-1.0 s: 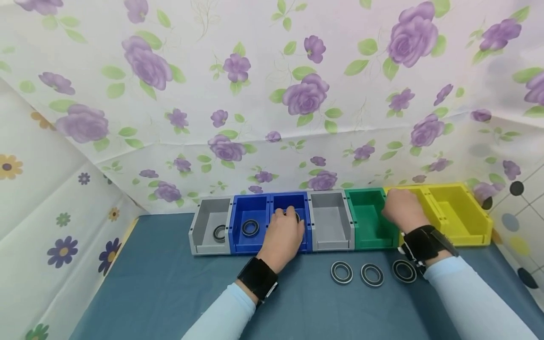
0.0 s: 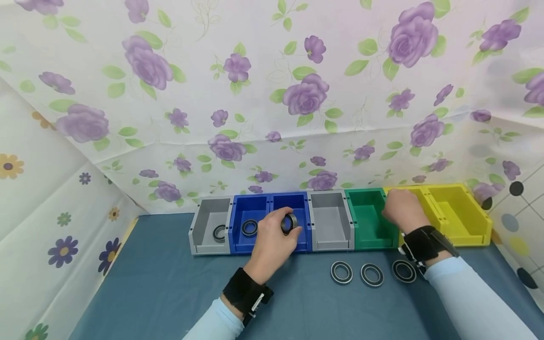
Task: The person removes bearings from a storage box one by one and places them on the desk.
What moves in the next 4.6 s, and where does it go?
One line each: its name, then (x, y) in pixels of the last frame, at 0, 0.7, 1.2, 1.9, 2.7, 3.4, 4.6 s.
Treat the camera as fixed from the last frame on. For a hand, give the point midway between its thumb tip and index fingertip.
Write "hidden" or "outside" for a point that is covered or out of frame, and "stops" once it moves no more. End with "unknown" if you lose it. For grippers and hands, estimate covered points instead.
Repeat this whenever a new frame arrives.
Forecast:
black and silver ball bearing: (288, 224) (302, 246) (310, 263) (311, 272) stops
left hand: (294, 217) (306, 239) (314, 259) (311, 267) (312, 271) (261, 213) (259, 229)

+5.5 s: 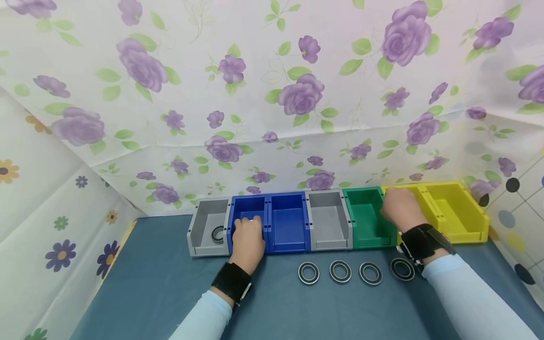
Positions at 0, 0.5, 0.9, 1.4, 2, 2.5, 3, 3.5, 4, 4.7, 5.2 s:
black and silver ball bearing: (250, 220) (250, 215) (255, 216) (261, 222) (263, 232) (267, 246) (274, 260) (278, 270) (279, 273) stops
left hand: (256, 229) (256, 213) (260, 211) (262, 216) (266, 226) (270, 237) (278, 253) (280, 265) (281, 269) (278, 257) (242, 222)

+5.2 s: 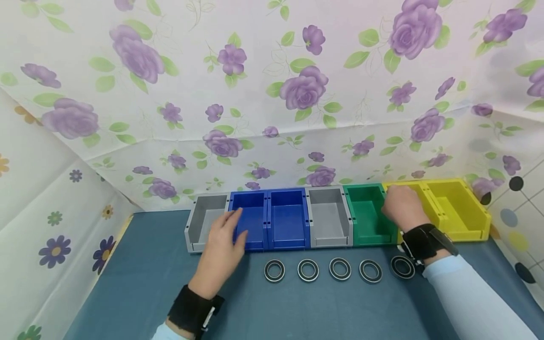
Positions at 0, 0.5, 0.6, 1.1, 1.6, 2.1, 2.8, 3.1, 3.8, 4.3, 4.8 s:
black and silver ball bearing: (217, 229) (217, 229) (217, 229) (217, 229) (219, 227) (217, 228) (215, 227) (211, 225) (212, 223) (220, 238) (225, 252)
left hand: (241, 219) (213, 218) (214, 220) (215, 218) (219, 221) (218, 230) (216, 222) (212, 219) (217, 213) (229, 229) (234, 247)

